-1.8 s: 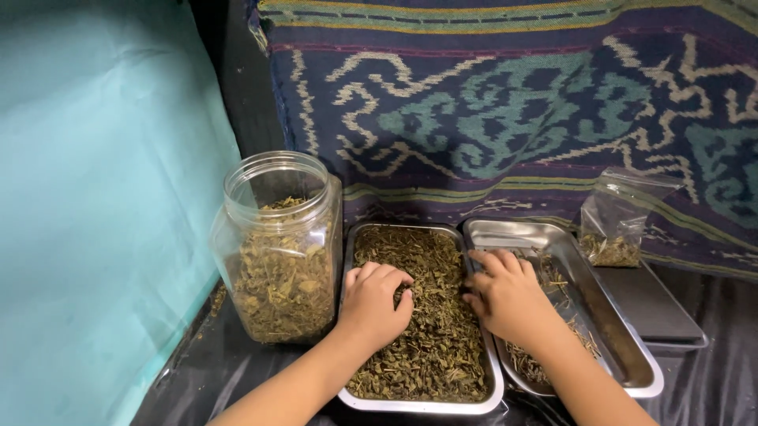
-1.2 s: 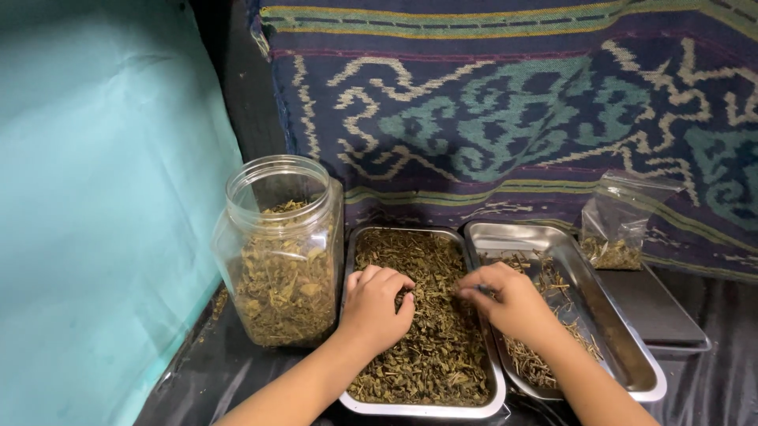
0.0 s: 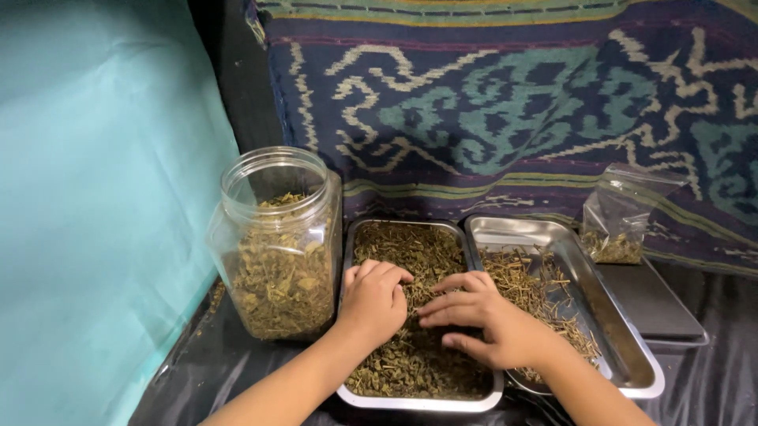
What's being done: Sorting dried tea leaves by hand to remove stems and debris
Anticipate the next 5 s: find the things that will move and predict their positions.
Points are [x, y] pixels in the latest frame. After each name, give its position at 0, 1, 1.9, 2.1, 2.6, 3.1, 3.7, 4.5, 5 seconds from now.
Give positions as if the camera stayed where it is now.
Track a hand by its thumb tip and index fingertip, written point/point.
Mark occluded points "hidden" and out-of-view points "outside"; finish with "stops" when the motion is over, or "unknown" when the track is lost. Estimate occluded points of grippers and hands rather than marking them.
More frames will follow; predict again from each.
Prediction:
left hand: [397, 288]/[411, 282] [410, 291]/[419, 285] [401, 282]/[409, 265] [401, 283]/[413, 271] [414, 289]/[413, 287] [416, 300]/[412, 299] [432, 309]/[431, 305] [407, 290]/[408, 292] [404, 300]/[418, 293]
right hand: [441, 342]/[420, 327] [452, 304]/[440, 282] [445, 311]/[435, 286] [463, 320]/[443, 316] [462, 309]/[470, 310] [463, 310]/[461, 310] [442, 309]/[436, 296] [447, 342]/[452, 337] [488, 275]/[500, 274]

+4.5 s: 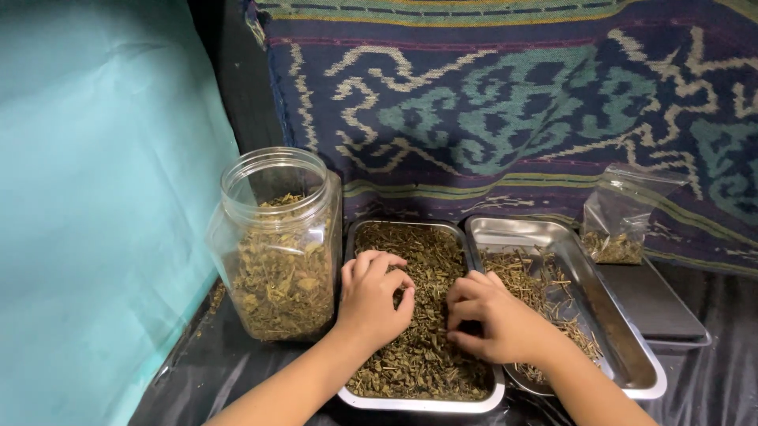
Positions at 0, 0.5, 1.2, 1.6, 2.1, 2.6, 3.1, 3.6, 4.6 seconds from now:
left hand: [408, 290]/[408, 292] [405, 300]/[418, 293] [402, 321]/[419, 320] [402, 329]/[403, 335] [429, 303]/[429, 299] [403, 286]/[418, 277] [404, 291]/[408, 287] [412, 293]/[414, 293] [412, 292]/[409, 278]
right hand: [448, 342]/[453, 337] [489, 274]/[501, 274] [485, 278]/[488, 276] [473, 288]/[481, 283] [444, 317]/[441, 307] [478, 275]/[501, 286] [454, 308]/[450, 296] [457, 296]/[452, 293] [475, 296]/[467, 283]

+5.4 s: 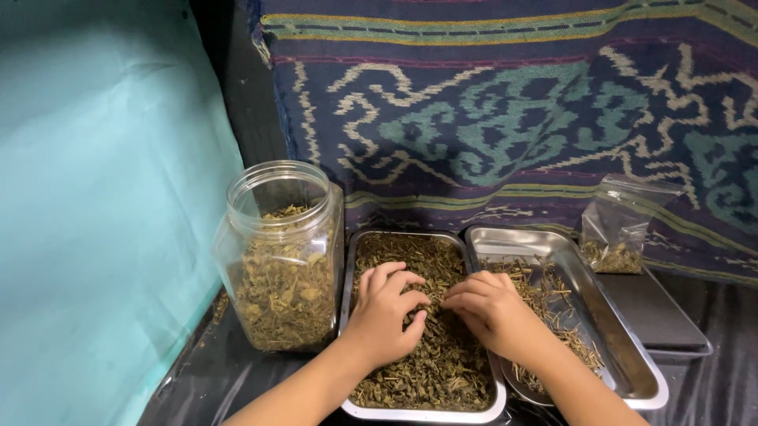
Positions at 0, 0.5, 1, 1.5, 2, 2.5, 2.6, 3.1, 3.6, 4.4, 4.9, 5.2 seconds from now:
olive-green dried tea leaf: hidden [438, 314] [433, 313] [432, 308] [434, 310] [435, 303] [424, 288] [289, 192] hidden hidden hidden hidden
left hand: [424, 313]/[427, 304] [439, 324]/[434, 311] [429, 311]/[424, 312] [429, 308]/[425, 306] [439, 315]/[426, 315] [435, 304]/[428, 298] [429, 293]/[419, 284] [286, 199]/[276, 232] [275, 199]/[290, 208] [449, 319]/[443, 296] [437, 307]/[439, 297] [419, 271]/[418, 263]
right hand: [460, 313]/[444, 308] [451, 318]/[444, 312] [437, 325]/[436, 308] [448, 315]/[446, 309] [442, 319]/[441, 309] [437, 342]/[444, 332] [440, 341]/[436, 329] [439, 341]/[437, 322] [445, 328]/[447, 322] [450, 314]/[447, 304] [451, 313]/[445, 305] [452, 323]/[450, 314]

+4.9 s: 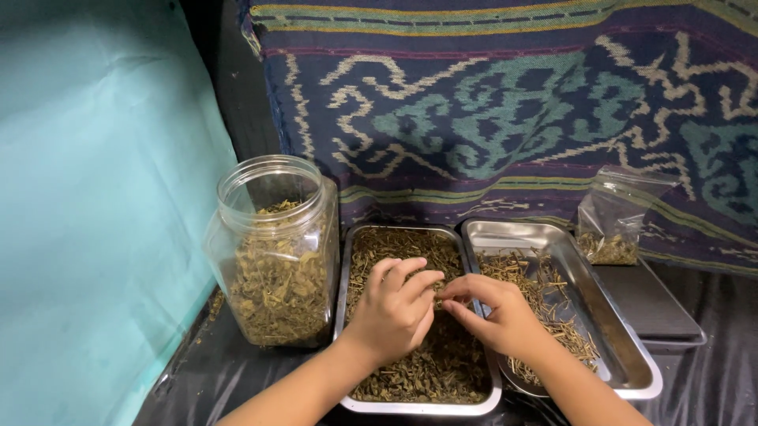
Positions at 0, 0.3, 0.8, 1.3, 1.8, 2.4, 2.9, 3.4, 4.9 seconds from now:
left hand: [433, 301]/[434, 291] [414, 265]/[413, 257] [277, 192]/[276, 195] [410, 279]/[410, 274] [419, 304]/[422, 295] [429, 313]/[426, 299] [403, 291]/[398, 289] [396, 289]/[398, 282] [411, 294]/[408, 298]
right hand: [447, 306]/[440, 299] [448, 316]/[446, 307] [443, 311]/[448, 308] [447, 327]/[442, 317] [450, 310]/[449, 303] [449, 306]/[436, 288] [476, 304]/[477, 299] [467, 303]/[462, 287] [496, 302]/[493, 273]

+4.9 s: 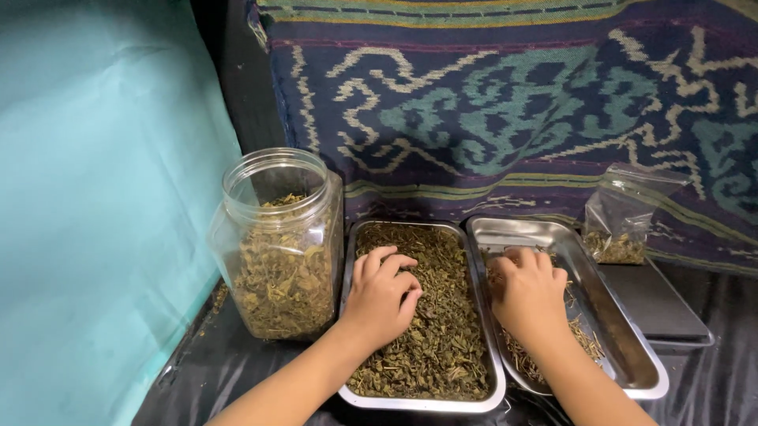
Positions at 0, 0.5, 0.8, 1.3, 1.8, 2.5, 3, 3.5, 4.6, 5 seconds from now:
left hand: [416, 290]/[413, 294] [404, 280]/[409, 278] [404, 285]/[410, 283] [409, 300]/[408, 301] [427, 293]/[438, 286] [405, 278]/[418, 280] [395, 280]/[394, 275] [393, 305]/[392, 303] [401, 288]/[409, 270] [388, 292]/[388, 280]
right hand: [501, 300]/[499, 271] [456, 308]/[446, 298] [463, 298]/[458, 291] [464, 305]/[446, 285] [455, 307]/[445, 296] [490, 285]/[496, 281] [467, 317]/[446, 283] [461, 310]/[458, 288] [447, 340]/[423, 320] [443, 312]/[442, 276]

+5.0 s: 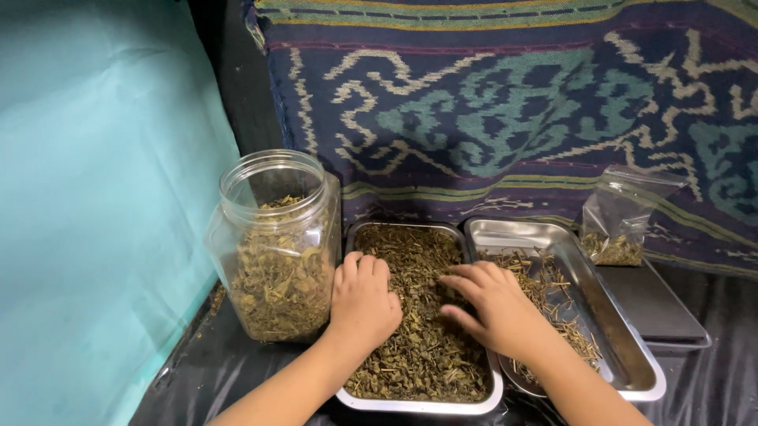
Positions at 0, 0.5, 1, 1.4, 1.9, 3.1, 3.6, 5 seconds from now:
thin dried tea stem: hidden hidden hidden hidden hidden [436, 292] [457, 294] hidden
left hand: [386, 294]/[386, 281] [402, 295]/[388, 265] [399, 284]/[396, 276] [411, 293]/[410, 281] [411, 295]/[413, 282] [410, 304]/[426, 294] [414, 297]/[420, 292] [414, 298]/[415, 301]
right hand: [440, 313]/[440, 277] [449, 321]/[446, 299] [439, 322]/[427, 288] [439, 323]/[427, 284] [435, 335]/[423, 285] [449, 307]/[436, 287] [459, 297]/[462, 290] [498, 283]/[504, 238]

